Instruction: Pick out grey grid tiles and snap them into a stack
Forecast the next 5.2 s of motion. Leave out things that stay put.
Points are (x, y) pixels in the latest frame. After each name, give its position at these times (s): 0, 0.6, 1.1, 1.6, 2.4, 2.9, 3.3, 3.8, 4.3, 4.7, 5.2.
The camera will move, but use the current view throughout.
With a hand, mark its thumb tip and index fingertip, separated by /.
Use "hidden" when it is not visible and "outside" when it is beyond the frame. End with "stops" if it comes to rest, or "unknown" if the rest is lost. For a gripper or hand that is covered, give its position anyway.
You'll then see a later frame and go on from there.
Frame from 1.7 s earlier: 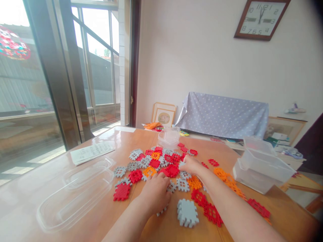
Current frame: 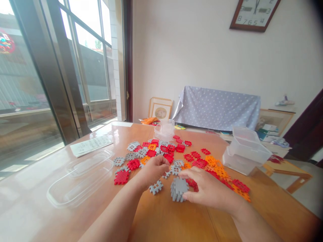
left hand: (168, 168)/(168, 168) (176, 200)/(178, 180) (177, 197)/(177, 179) (159, 171)/(161, 169) (158, 169)/(160, 163) (163, 174)/(166, 167) (162, 174)/(169, 170) (163, 174)/(171, 171) stops
right hand: (188, 196)/(179, 177) (188, 201)/(179, 183) (189, 186)/(184, 175) (195, 185)/(186, 175) (202, 164)/(198, 161) (192, 169)/(191, 168) (191, 155)/(186, 152) (179, 146)/(177, 144) (187, 139)/(187, 138) (183, 141)/(183, 138) (179, 143)/(179, 147)

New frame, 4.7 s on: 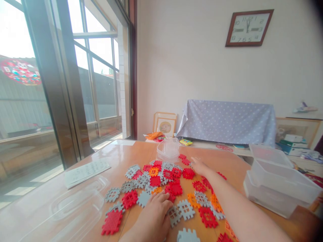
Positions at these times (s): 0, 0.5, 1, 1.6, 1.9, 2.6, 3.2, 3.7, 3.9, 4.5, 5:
solid grey tile: (194, 169) (194, 169) (194, 169) (194, 169) (194, 169) (208, 192) (210, 202) (195, 234) (194, 232) outside outside
red grid tile: (182, 157) (182, 157) (182, 157) (186, 168) (188, 173) stops
left hand: (165, 218)/(176, 211) (167, 218)/(177, 210) (167, 221)/(177, 210) (167, 221)/(178, 214) (167, 220)/(177, 214) (167, 217)/(176, 211) (177, 205)/(179, 203) (188, 223)/(185, 214) (188, 227)/(184, 215) (166, 225)/(171, 221) (157, 237)/(162, 225)
right hand: (191, 163)/(191, 158) (186, 165)/(186, 170) (182, 161)/(182, 157) (185, 175)/(186, 176) unknown

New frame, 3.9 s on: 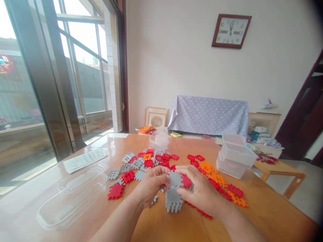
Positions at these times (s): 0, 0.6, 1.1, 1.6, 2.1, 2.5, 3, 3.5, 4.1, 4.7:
solid grey tile: (175, 179) (175, 191) (174, 196) stops
grey window-grid tile: (174, 183) (174, 183) (174, 183) (174, 183) (174, 183) (174, 183) (174, 183) (178, 180) (183, 175) (183, 175)
red grid tile: hidden (193, 198) (193, 198) (193, 198) (193, 198) (193, 195) (189, 182) hidden hidden hidden
left hand: (172, 179)/(170, 175) (158, 185)/(161, 183) (152, 193)/(155, 187) (153, 199)/(158, 190) (150, 177)/(151, 180) (151, 172)/(154, 170) (157, 183)/(159, 180) (154, 187)/(159, 185) (143, 171)/(147, 168) (160, 185)/(161, 184)
right hand: (183, 189)/(176, 173) (182, 203)/(175, 186) (188, 190)/(181, 180) (194, 179)/(187, 172) (202, 166)/(199, 160) (193, 198)/(185, 186) (196, 183)/(187, 176) unknown

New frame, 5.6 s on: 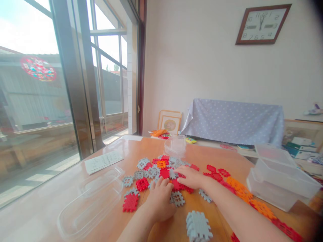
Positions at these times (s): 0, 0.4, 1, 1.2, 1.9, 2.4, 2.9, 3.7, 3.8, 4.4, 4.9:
solid grey tile: hidden (194, 182) (186, 179) (188, 179) (202, 217) (200, 222) stops
solid grey tile: hidden hidden hidden hidden hidden hidden hidden hidden hidden (193, 174) (205, 180)
orange grid tile: (161, 164) (161, 164) (161, 164) (161, 164) (161, 164) (161, 164) (161, 164) (164, 169) (166, 171) stops
left hand: (172, 207)/(175, 193) (165, 201)/(170, 196) (169, 202)/(173, 196) (169, 201)/(174, 195) (172, 199)/(177, 195) (173, 199)/(178, 196) (173, 199)/(179, 192) (173, 198)/(177, 196) (173, 198)/(177, 196) (172, 199)/(176, 196) (178, 195)/(180, 193)
right hand: (180, 181)/(174, 173) (201, 182)/(199, 184) (189, 185)/(182, 177) (190, 185)/(187, 178) (210, 232)/(196, 208) (212, 213)/(204, 200) (186, 170)/(181, 167) (175, 177)/(172, 172) (180, 176)/(177, 174) (191, 179)/(189, 172) (208, 178)/(202, 173)

